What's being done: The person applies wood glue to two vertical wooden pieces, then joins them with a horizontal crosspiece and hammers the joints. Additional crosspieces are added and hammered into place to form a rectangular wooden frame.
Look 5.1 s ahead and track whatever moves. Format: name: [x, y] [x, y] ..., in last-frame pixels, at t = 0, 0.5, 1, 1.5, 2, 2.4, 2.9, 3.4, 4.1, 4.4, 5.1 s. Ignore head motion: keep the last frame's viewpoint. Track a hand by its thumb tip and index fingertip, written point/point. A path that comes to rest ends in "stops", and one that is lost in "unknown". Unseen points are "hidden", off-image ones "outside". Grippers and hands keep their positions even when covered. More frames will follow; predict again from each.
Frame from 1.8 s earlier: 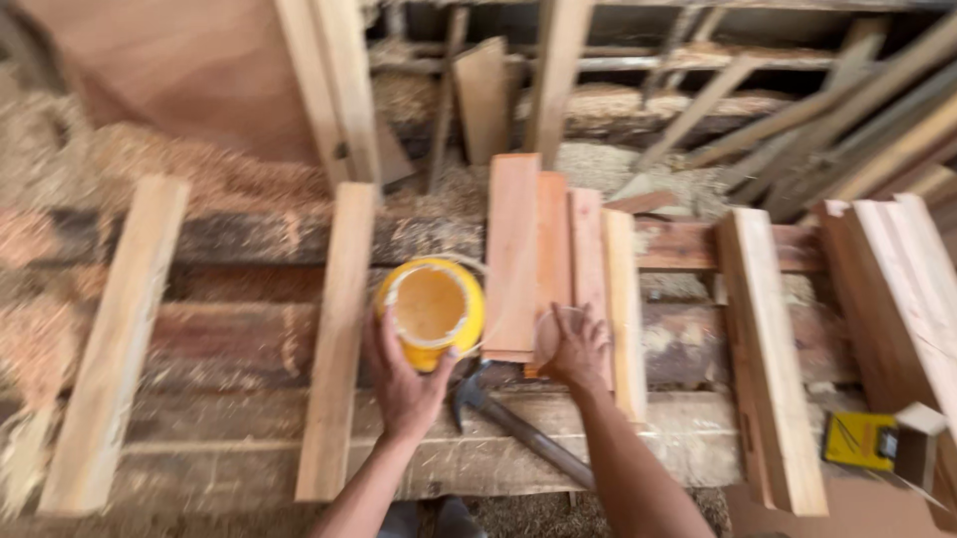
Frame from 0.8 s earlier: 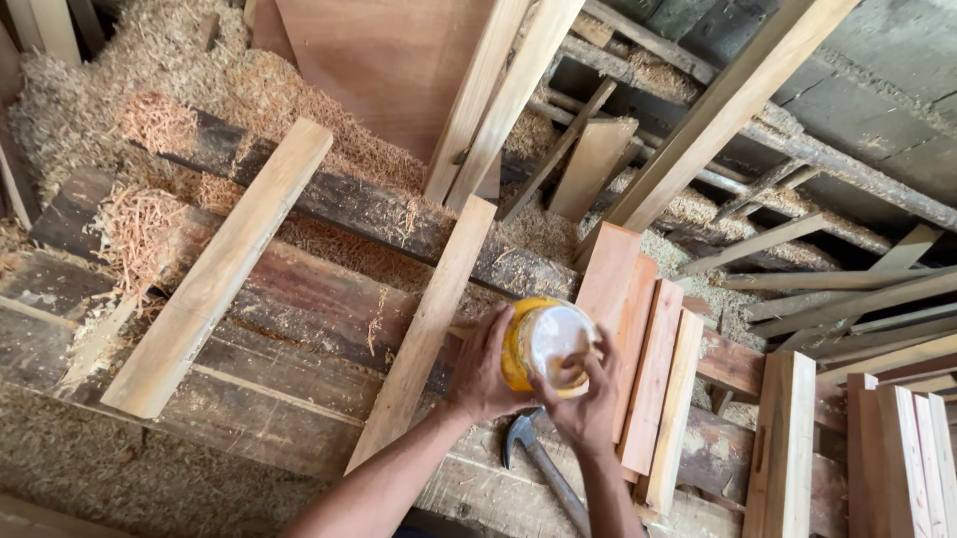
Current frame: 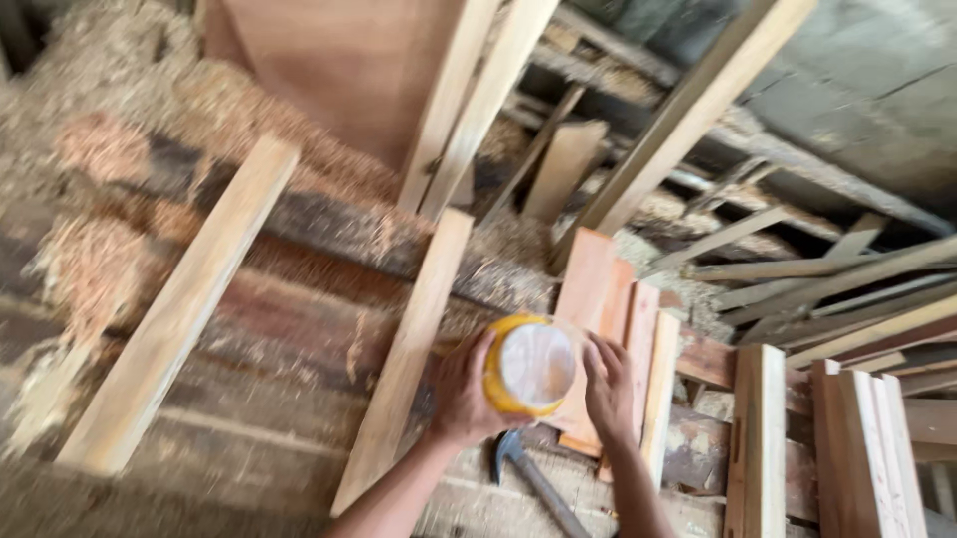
yellow glue jar: [526, 366] [512, 366] [657, 425] [735, 463] [729, 454] stops
translucent jar lid: [537, 365] [533, 358] [712, 431] [772, 462] [788, 465] stops
yellowish wooden crosspiece: [659, 400] [659, 400] [659, 400] [659, 400] [659, 400] [660, 403] [694, 417] [628, 401] [312, 401] [288, 414] [279, 423]
pale wooden rail: [181, 303] [181, 303] [181, 303] [181, 303] [181, 303] [181, 303] [181, 303] [181, 303] [181, 303] [183, 275] [181, 263]
left hand: [534, 422]/[486, 332] [514, 372]/[471, 322] [657, 433]/[629, 371] [698, 483]/[694, 474] [622, 451]/[612, 433] [640, 493]/[606, 432] [635, 522]/[612, 439] [530, 486]/[511, 424] [325, 399]/[324, 427] [196, 420]/[110, 390] [169, 418]/[131, 369]
right hand: [574, 351]/[577, 330] [566, 346]/[578, 339] [794, 414]/[796, 421] [799, 432]/[799, 435] [855, 454]/[876, 460] [739, 471]/[734, 462] [651, 409]/[637, 398] [658, 414]/[629, 374] [367, 472]/[392, 407] [352, 477]/[374, 412] [349, 491]/[362, 421]

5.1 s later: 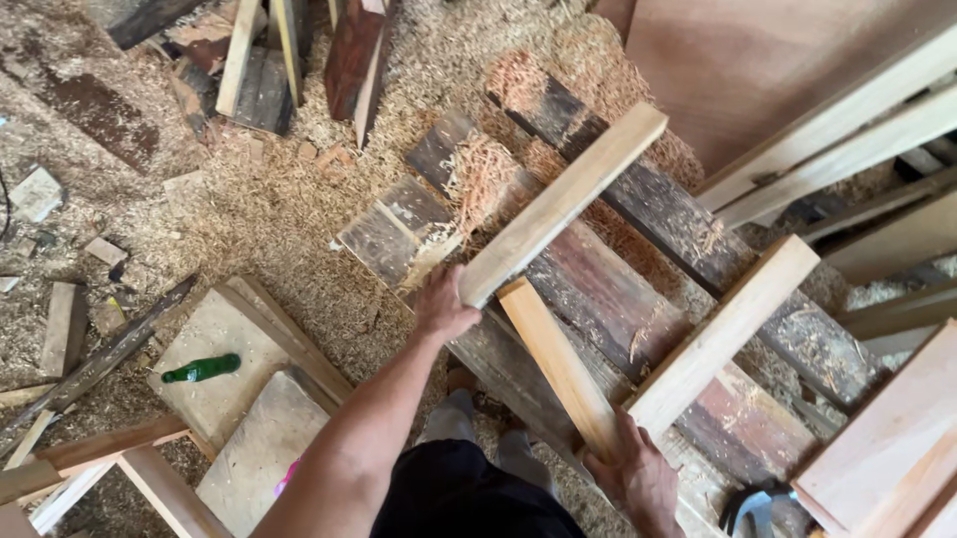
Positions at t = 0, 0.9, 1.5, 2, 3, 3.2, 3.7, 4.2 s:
yellowish wooden crosspiece: [562, 371] [560, 371] [562, 355] [553, 349] [610, 373] [618, 377] [600, 368] [595, 367]
pale wooden rail: [709, 347] [709, 347] [709, 347] [709, 347] [718, 365] [749, 392] [766, 398] [745, 396]
pale wooden rail: [556, 209] [558, 207] [559, 205] [543, 208] [551, 236] stops
left hand: [476, 319]/[464, 269] [475, 319]/[461, 266] [474, 311]/[462, 270] [456, 323]/[446, 271] [565, 395]/[603, 374] [568, 399]/[604, 374] [569, 396]/[607, 373] [573, 402]/[606, 376]
right hand: [587, 456]/[618, 403] [583, 462]/[614, 404] [601, 425]/[614, 380] [595, 423]/[606, 377] [657, 373]/[741, 374] [698, 420]/[754, 404] [700, 408]/[754, 421] [691, 401]/[750, 404]

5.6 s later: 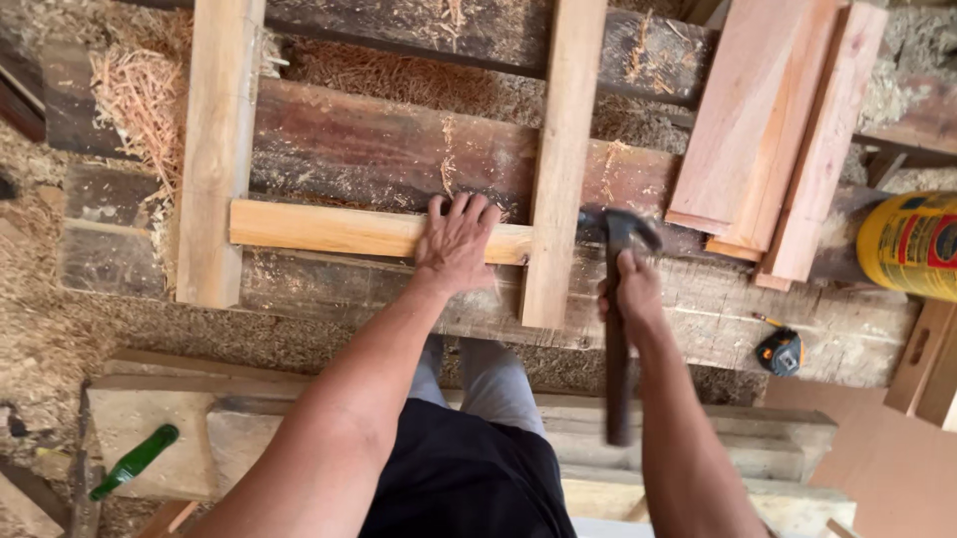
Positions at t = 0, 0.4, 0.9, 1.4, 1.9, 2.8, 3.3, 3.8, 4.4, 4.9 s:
claw hammer: [621, 299] [610, 299] [583, 263] [220, 108] [105, 97] [297, 151] [397, 278] [405, 284] [645, 324] [633, 337]
yellowish wooden crosspiece: [380, 233] [368, 234] [393, 225] [428, 216] [428, 216] [428, 216] [428, 216] [428, 216] [412, 227] [394, 224]
pale wooden rail: [218, 142] [218, 142] [218, 142] [138, 99] [158, 104] [214, 81] [238, 73] [250, 68] [239, 93] [239, 93]
left hand: [489, 280]/[490, 217] [474, 274]/[480, 212] [511, 262]/[501, 187] [294, 207]/[178, 226] [308, 200]/[214, 226] [323, 203]/[230, 224] [300, 202]/[234, 221] [298, 204]/[231, 221] [531, 262]/[514, 192] [494, 264]/[482, 206]
right hand: [628, 254]/[609, 267] [621, 250]/[603, 263] [595, 211]/[586, 230] [248, 107]/[246, 89] [127, 146]/[149, 143] [310, 159]/[287, 124] [375, 298]/[356, 266] [380, 296]/[376, 262] [651, 287]/[646, 282] [631, 303]/[616, 311]

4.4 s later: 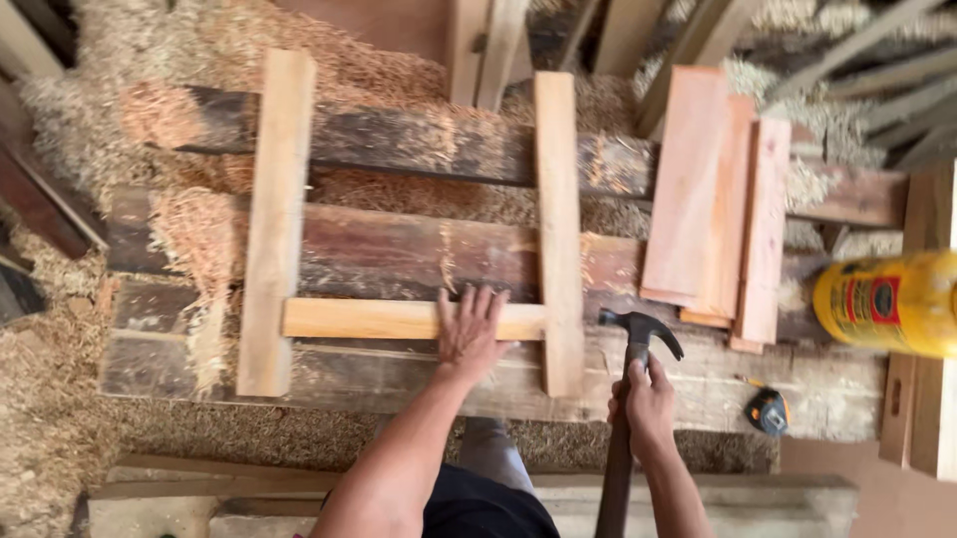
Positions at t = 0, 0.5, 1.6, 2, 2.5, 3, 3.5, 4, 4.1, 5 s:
claw hammer: [630, 396] [620, 409] [619, 341] stops
wide pink plank: [685, 182] [685, 182] [696, 173] [660, 182] [468, 204] [443, 209] [426, 221] [442, 157] [444, 131] [395, 205]
left hand: [523, 345]/[502, 283] [490, 348]/[475, 297] [603, 283]/[583, 259] [636, 211]/[611, 185] [407, 177]/[449, 175] [410, 203]/[418, 209] [392, 229]/[397, 228] [397, 149]/[420, 159] [400, 105]/[427, 130] [486, 201]/[472, 137]
right hand: [631, 361]/[627, 356] [617, 377]/[604, 385] [635, 251]/[683, 228] [642, 300]/[619, 257] [538, 281]/[533, 242] [505, 218]/[528, 210] [481, 218]/[500, 221] [527, 200]/[528, 203] [522, 200]/[521, 195] [484, 203]/[479, 167]

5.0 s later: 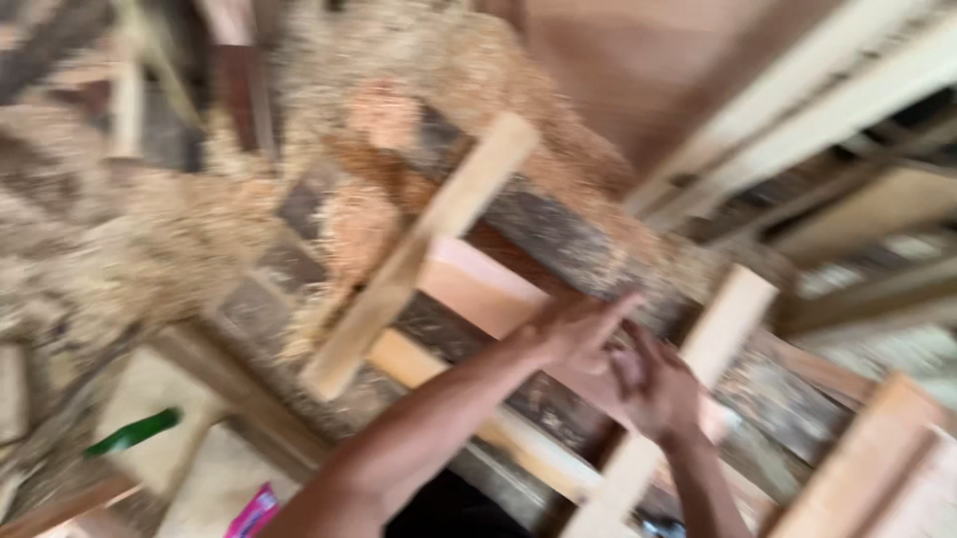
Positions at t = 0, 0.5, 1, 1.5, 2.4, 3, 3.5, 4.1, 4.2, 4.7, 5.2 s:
claw hammer: [658, 525] [658, 525] [658, 525] [658, 525] [658, 525] outside outside [709, 367] [723, 382] [731, 512] [720, 497]
wide pink plank: [538, 321] [563, 338] [549, 331] [555, 324] [549, 317] [547, 312] [553, 315] [546, 311] stops
pale wooden rail: [673, 400] [673, 400] [673, 400] [673, 400] [673, 400] [670, 423] [665, 430] stops
left hand: [619, 360]/[642, 293] [429, 224]/[413, 201] [430, 237]/[413, 218] [429, 241]/[413, 220] [569, 385]/[628, 329] [627, 481]/[696, 459] [619, 422]/[675, 360] [606, 413]/[646, 334] [614, 417]/[646, 334] [611, 392]/[651, 321] [607, 401]/[647, 327]
right hand: [615, 358]/[630, 320] [601, 357]/[611, 347] [585, 346]/[593, 335] [586, 333]/[594, 333] [692, 505]/[700, 508] outside [712, 522]/[732, 515] [703, 366]/[691, 333] [715, 376]/[716, 336] [759, 477]/[749, 463] [750, 463]/[737, 447]

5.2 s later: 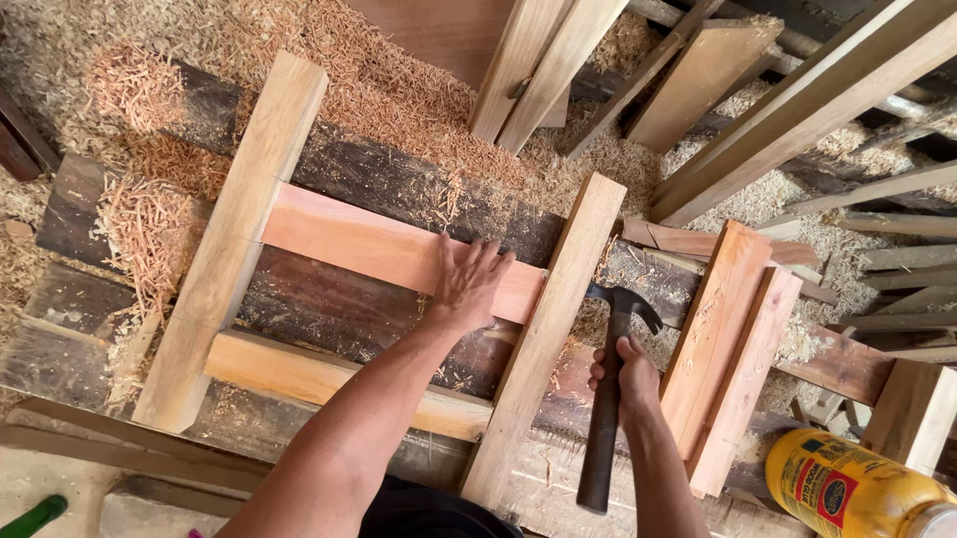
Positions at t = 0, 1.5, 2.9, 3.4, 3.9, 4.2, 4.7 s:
claw hammer: [612, 381] [591, 489] [575, 452] [585, 421] [602, 394] [605, 344] [353, 229]
left hand: [492, 330]/[510, 247] [384, 281]/[335, 222] [284, 246]/[195, 222] [316, 238]/[203, 214] [318, 227]/[191, 201] [319, 223]/[201, 207] [305, 241]/[209, 254]
right hand: [627, 343]/[617, 332] [609, 464]/[599, 456] [596, 411]/[582, 414] [603, 379]/[588, 380] [609, 363]/[592, 376] [616, 343]/[604, 347] [333, 211]/[343, 195]

